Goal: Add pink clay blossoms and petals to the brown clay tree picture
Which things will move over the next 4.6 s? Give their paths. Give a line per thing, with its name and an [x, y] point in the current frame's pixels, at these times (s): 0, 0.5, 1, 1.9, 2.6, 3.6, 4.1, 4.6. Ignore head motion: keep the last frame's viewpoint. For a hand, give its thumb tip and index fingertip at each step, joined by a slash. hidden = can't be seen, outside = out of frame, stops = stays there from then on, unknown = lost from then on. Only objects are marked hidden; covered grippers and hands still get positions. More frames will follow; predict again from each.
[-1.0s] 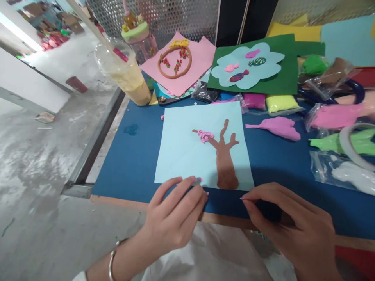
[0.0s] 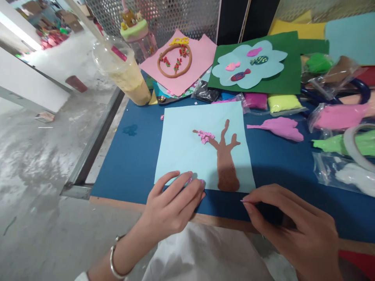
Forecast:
small pink clay piece: [242, 201] [242, 200] [242, 200] [243, 202] [239, 201] [219, 229] outside [253, 261]
left hand: [201, 191]/[205, 190] [203, 199]/[204, 196] [201, 190]/[205, 189] [198, 187]/[202, 191] [201, 190]/[206, 192] [219, 251]/[216, 229] outside [257, 279]/outside
right hand: [249, 200]/[248, 208] [248, 201]/[247, 208] [249, 201]/[248, 209] [250, 201]/[249, 210] [246, 203]/[245, 207] [226, 228]/[223, 233] [206, 272]/[205, 265] [246, 256]/[237, 241]

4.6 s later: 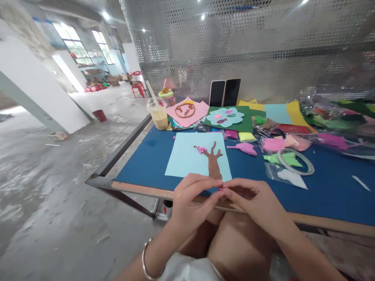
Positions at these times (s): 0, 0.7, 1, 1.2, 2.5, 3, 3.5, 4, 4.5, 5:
small pink clay piece: [221, 189] [205, 166] [210, 163] [218, 147] stops
tiny pink clay petal: hidden hidden [196, 159] [196, 160] [213, 181] [211, 178] [209, 174] [207, 171] [204, 170] [203, 174]
left hand: [221, 191]/[224, 186] [203, 162]/[206, 165] [195, 157]/[195, 163] [193, 160]/[198, 163] [206, 186]/[212, 183] [209, 180]/[214, 187] [213, 179]/[216, 186] [202, 171]/[204, 172] [198, 170]/[200, 173] [198, 172]/[201, 174]
right hand: [218, 191]/[216, 192] [205, 169]/[203, 170] [210, 163]/[211, 168] [218, 149]/[218, 154] stops

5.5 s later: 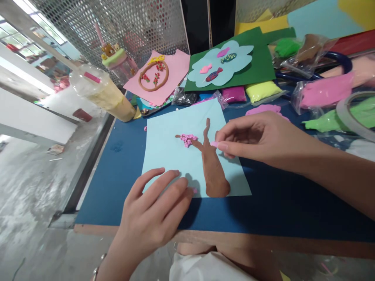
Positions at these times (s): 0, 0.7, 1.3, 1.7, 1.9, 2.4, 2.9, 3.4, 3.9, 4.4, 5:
small pink clay piece: [213, 144] [213, 145] [205, 197] [209, 198] [206, 196] [208, 198] [209, 199] hidden hidden hidden hidden
left hand: [187, 191]/[187, 198] [177, 195]/[189, 193] [209, 198]/[206, 191] [206, 199]/[208, 204] [204, 198]/[206, 202] [207, 200]/[208, 200] [208, 201]/[210, 202] [201, 200]/[208, 208] [210, 216]/[215, 214] [203, 212]/[207, 208] [199, 209]/[206, 213]
right hand: [212, 154]/[215, 153] [213, 153]/[214, 153] [206, 206]/[210, 197] [207, 209]/[211, 200] [208, 211]/[207, 199] [209, 210]/[212, 203] [212, 204]/[213, 207] [211, 204]/[212, 192] [210, 186]/[211, 179] [215, 210]/[211, 212] [215, 189]/[219, 194]

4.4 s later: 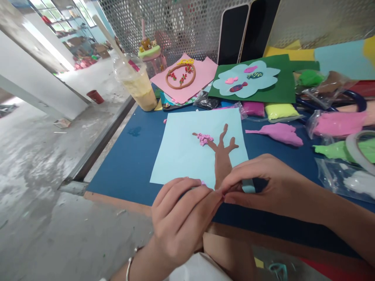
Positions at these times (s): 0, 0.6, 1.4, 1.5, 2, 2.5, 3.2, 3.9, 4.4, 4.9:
tiny pink clay petal: hidden [220, 196] hidden hidden hidden [210, 210] [210, 209] [210, 198] [210, 192] [207, 187]
left hand: [212, 200]/[219, 195] [210, 196]/[217, 199] [209, 224]/[220, 211] [208, 231]/[218, 214] [204, 244]/[212, 220] [194, 216]/[209, 213] [205, 209]/[209, 211] [208, 214]/[211, 211] [204, 193]/[206, 194] [204, 193]/[205, 192]
right hand: [223, 200]/[219, 201] [227, 183]/[229, 188] [226, 168]/[227, 174] stops

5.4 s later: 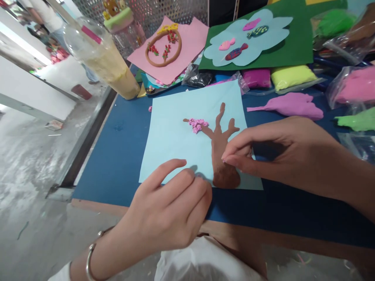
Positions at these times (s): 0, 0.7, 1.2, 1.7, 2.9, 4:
small pink clay piece: [223, 161] [223, 162] [223, 163] hidden [225, 206] [218, 209]
left hand: [205, 188]/[200, 196] [193, 193]/[198, 191] [198, 208]/[207, 200] [186, 217]/[195, 214] [187, 215]/[195, 211] [213, 210]/[216, 213]

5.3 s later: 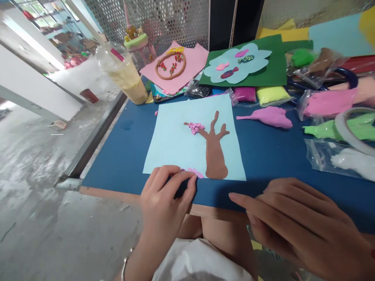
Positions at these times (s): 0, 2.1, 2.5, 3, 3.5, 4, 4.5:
left hand: [191, 175]/[193, 177] [174, 171]/[184, 168] [177, 170]/[182, 174] [179, 169]/[180, 173] [178, 170]/[180, 171] [181, 171]/[183, 171] [175, 166]/[179, 166]

